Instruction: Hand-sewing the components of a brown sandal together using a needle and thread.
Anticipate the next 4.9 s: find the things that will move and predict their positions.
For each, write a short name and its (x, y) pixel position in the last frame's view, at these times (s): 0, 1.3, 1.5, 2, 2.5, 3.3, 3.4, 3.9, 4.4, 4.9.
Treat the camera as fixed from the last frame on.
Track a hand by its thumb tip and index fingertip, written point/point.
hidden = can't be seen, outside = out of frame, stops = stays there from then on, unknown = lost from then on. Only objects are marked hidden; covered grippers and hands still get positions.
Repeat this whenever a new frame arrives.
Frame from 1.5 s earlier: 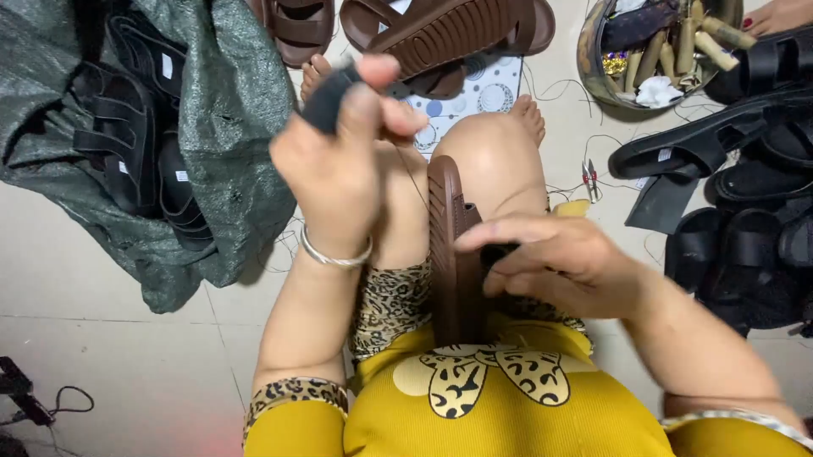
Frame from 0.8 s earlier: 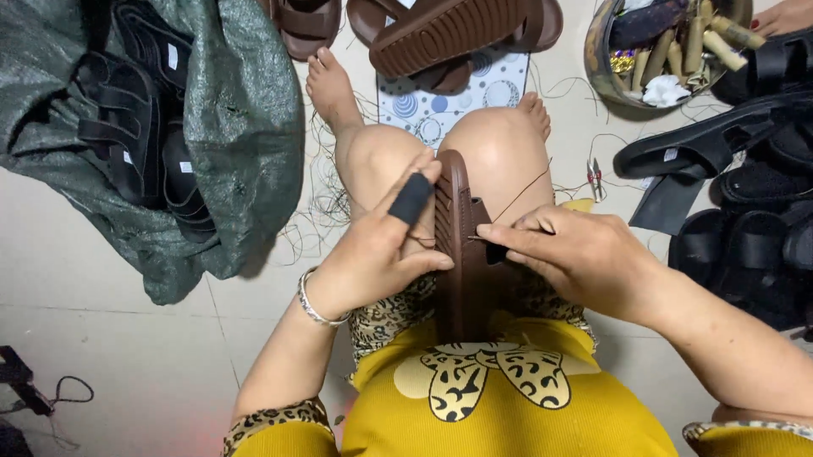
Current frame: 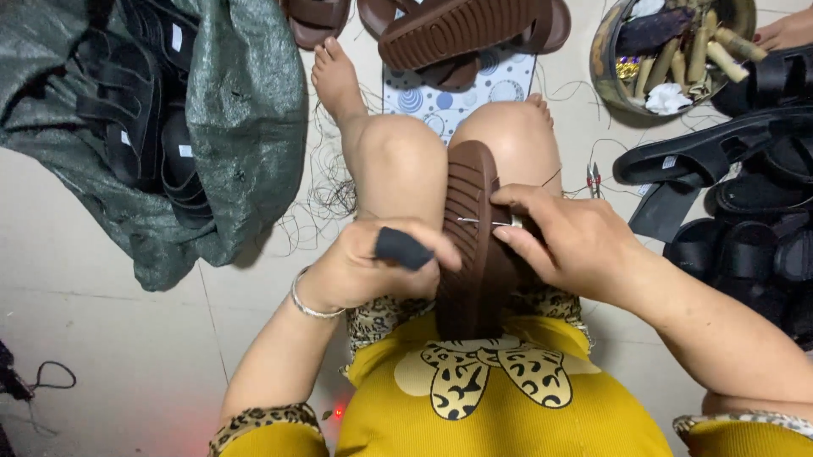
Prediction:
brown slide sandal: (475, 241) (489, 265) (466, 251) (466, 251) (466, 251) (466, 251) (467, 249) (463, 245) (476, 242) (472, 247)
sewing awl needle: (498, 222) (553, 255) (515, 251) (513, 245) (512, 239) (508, 222) (489, 229) (502, 220) (496, 215) (545, 224)
dark sewing thread: (549, 180) (453, 223) (429, 223) (434, 224) (488, 232) (429, 223) (429, 228) (436, 225) (446, 222) (434, 213)
left hand: (436, 278)/(448, 264) (325, 193)/(314, 173) (330, 200)/(325, 189) (224, 189)/(210, 167) (457, 264)/(457, 197) (432, 229)/(408, 168) (461, 259)/(449, 157) (467, 253)/(452, 158) (426, 261)/(437, 261) (425, 209)/(417, 172)
right hand: (506, 235)/(503, 195) (509, 266)/(513, 273) (525, 249)/(531, 249) outside (528, 256)/(515, 241) (533, 248)/(501, 208) (524, 252)/(491, 226) (535, 240)/(491, 217) (499, 225)/(506, 186) (557, 241)/(534, 219)

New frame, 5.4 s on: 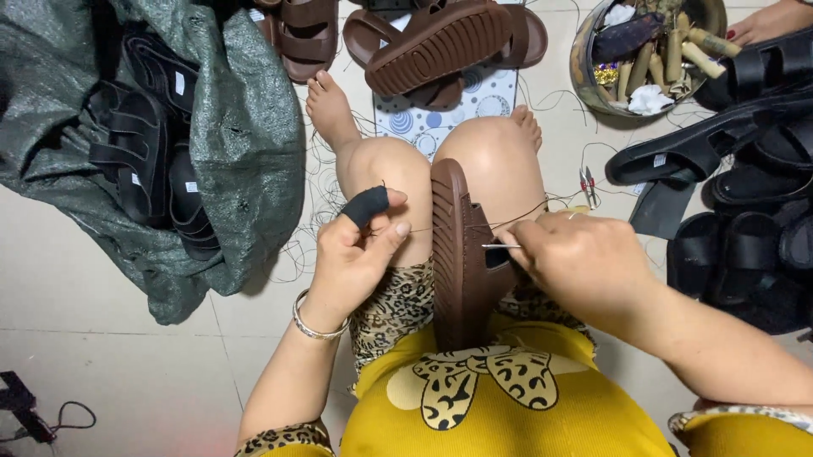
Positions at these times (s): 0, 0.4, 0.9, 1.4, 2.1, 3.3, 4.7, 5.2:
sewing awl needle: (508, 246) (763, 134) (509, 245) hidden hidden hidden (559, 245) (547, 228)
dark sewing thread: (495, 225) (410, 222) (482, 236) (405, 206) (496, 178) (515, 159) (500, 196) (498, 192)
left hand: (405, 226)/(401, 199) (290, 182)/(280, 204) (444, 277)/(453, 233) (449, 285)/(411, 303) (287, 214)/(302, 250) (456, 255)/(440, 164) (388, 226)/(384, 190) (288, 206)/(279, 239)
right hand: (506, 236)/(537, 252) (746, 92)/(744, 95) (505, 255)/(497, 238) (505, 181)/(523, 224) (559, 149)/(546, 135) (454, 242)/(477, 220) (527, 269)/(532, 275) (601, 138)/(590, 130)

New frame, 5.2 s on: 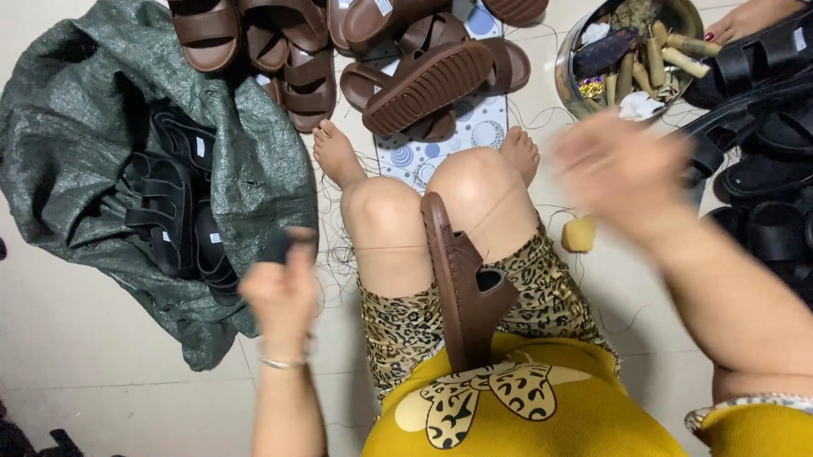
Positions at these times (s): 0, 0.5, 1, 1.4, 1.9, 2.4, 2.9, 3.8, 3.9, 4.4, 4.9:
sewing awl needle: (526, 242) (515, 228) (505, 216) (486, 235) (470, 241) (461, 238) (557, 211) (549, 210) (548, 210) (542, 209) hidden
dark sewing thread: (489, 213) (470, 251) (474, 239) (414, 255) (506, 199) (424, 245) (493, 226) (491, 215) (497, 206) (381, 252) (405, 251)
left hand: (301, 247)/(296, 277) (447, 311)/(463, 294) (437, 316)/(404, 338) (419, 260)/(389, 197) (453, 278)/(439, 198) (431, 256)/(407, 254) (369, 246)/(417, 225) (316, 236)/(297, 208) (407, 264)/(407, 269) (444, 284)/(410, 304) (354, 234)/(324, 200)
right hand: (577, 153)/(565, 147) (503, 270)/(477, 237) (501, 201)/(530, 244) (520, 255)/(476, 229) (521, 255)/(475, 241) (472, 248)/(457, 211) (590, 221)/(547, 193) (699, 65)/(682, 56) (560, 169)/(550, 142) (523, 240)/(534, 229) (534, 226)/(488, 199)

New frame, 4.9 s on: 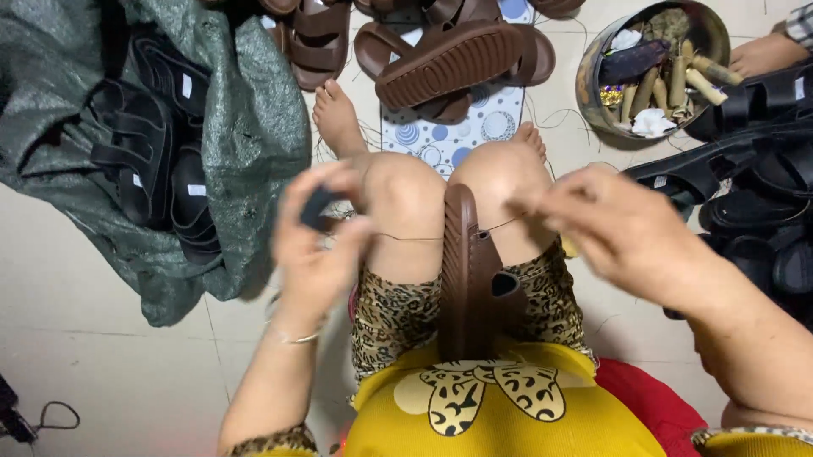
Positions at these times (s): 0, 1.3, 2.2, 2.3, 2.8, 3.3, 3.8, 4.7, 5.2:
sewing awl needle: hidden hidden (483, 215) (484, 218) (617, 209) (566, 210) (558, 206) (518, 225) (498, 216)
dark sewing thread: (419, 239) hidden (378, 239) (378, 239) (508, 218) (497, 215) (489, 224) (432, 223) (433, 221)
left hand: (367, 213)/(342, 171) (488, 257)/(478, 189) (463, 255)/(468, 235) (455, 252)/(457, 228) (408, 214)/(420, 196) (404, 207)/(401, 184) (408, 215)/(407, 192) (417, 211)/(418, 192) (416, 212)/(420, 194)
right hand: (557, 232)/(517, 198) (533, 230)/(524, 217) (488, 227)/(504, 208) (531, 227)/(507, 217) (582, 238)/(557, 190) (517, 219)/(513, 215) (511, 218)/(508, 225) (524, 234)/(506, 204) (495, 220)/(501, 214)

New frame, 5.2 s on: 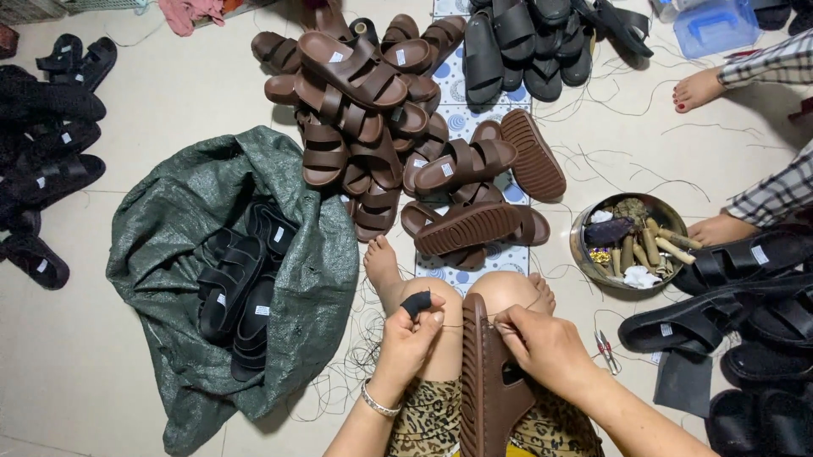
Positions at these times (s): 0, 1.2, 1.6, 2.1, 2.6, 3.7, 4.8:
sewing awl needle: (506, 328) (514, 327) (521, 325) (530, 320) (526, 313) (497, 332) (501, 328)
dark sewing thread: (453, 326) (452, 326) (513, 315) (412, 334) (416, 317) (500, 290) (413, 322)
left hand: (441, 314)/(444, 302) (435, 309)/(439, 301) (374, 330)/(370, 336) (466, 360)/(441, 385) (475, 345)/(438, 367) (476, 357)/(474, 289) (477, 342)/(480, 317)
right hand: (503, 330)/(508, 326) (498, 322)/(510, 328) (591, 283)/(579, 289) (496, 317)/(490, 291) (499, 311)/(484, 330) (532, 353)/(496, 331) (515, 341)/(502, 316)

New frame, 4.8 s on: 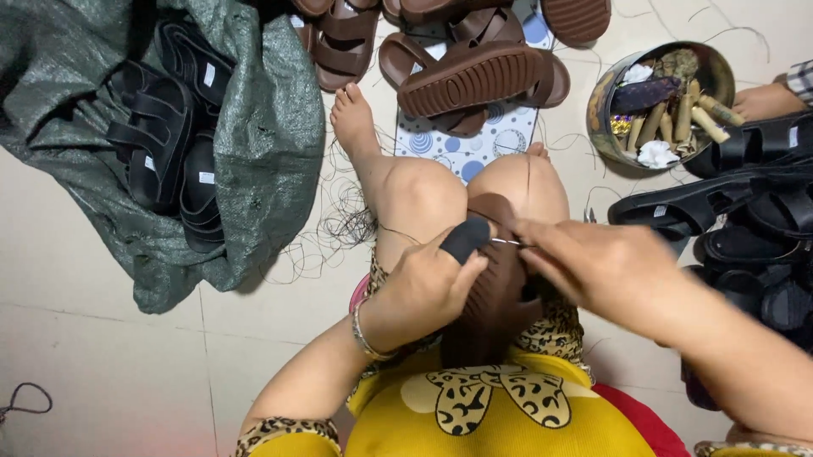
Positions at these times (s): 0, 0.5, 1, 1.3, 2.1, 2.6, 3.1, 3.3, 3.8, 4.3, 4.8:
brown slide sandal: (490, 282) (479, 283) (479, 283) (479, 283) (479, 283) (479, 283) (479, 283) (479, 283) (479, 283) (479, 283) (469, 315)
sewing awl needle: (513, 241) (597, 313) (524, 302) (508, 237) (569, 267) (566, 203) hidden hidden hidden hidden hidden
dark sewing thread: (401, 234) (453, 233) (451, 243) (451, 253) (526, 259) (467, 206) (492, 229) (492, 229) (492, 229) (443, 204) (462, 215)
red-handled thread snips: (589, 216) (589, 216) (589, 216) (589, 216) (589, 216) (589, 216) (589, 216) (583, 218) (593, 204) (600, 230) (504, 247)
left hand: (484, 261)/(491, 229) (408, 223)/(397, 194) (419, 235)/(421, 210) (440, 243)/(443, 220) (455, 242)/(444, 283) (395, 100)/(420, 106) (233, 187)/(243, 186) (253, 218)/(241, 236) (393, 172)/(385, 144) (469, 216)/(468, 221) (471, 232)/(477, 238)
right hand: (528, 258)/(519, 228) (558, 340)/(561, 351) (533, 305)/(520, 310) (530, 225)/(511, 209) (538, 270)/(532, 273) (548, 200)/(538, 247) (607, 207)/(606, 206) (587, 227)/(589, 223) (592, 201)/(592, 188) (587, 234)/(597, 189) (489, 254)/(503, 229)

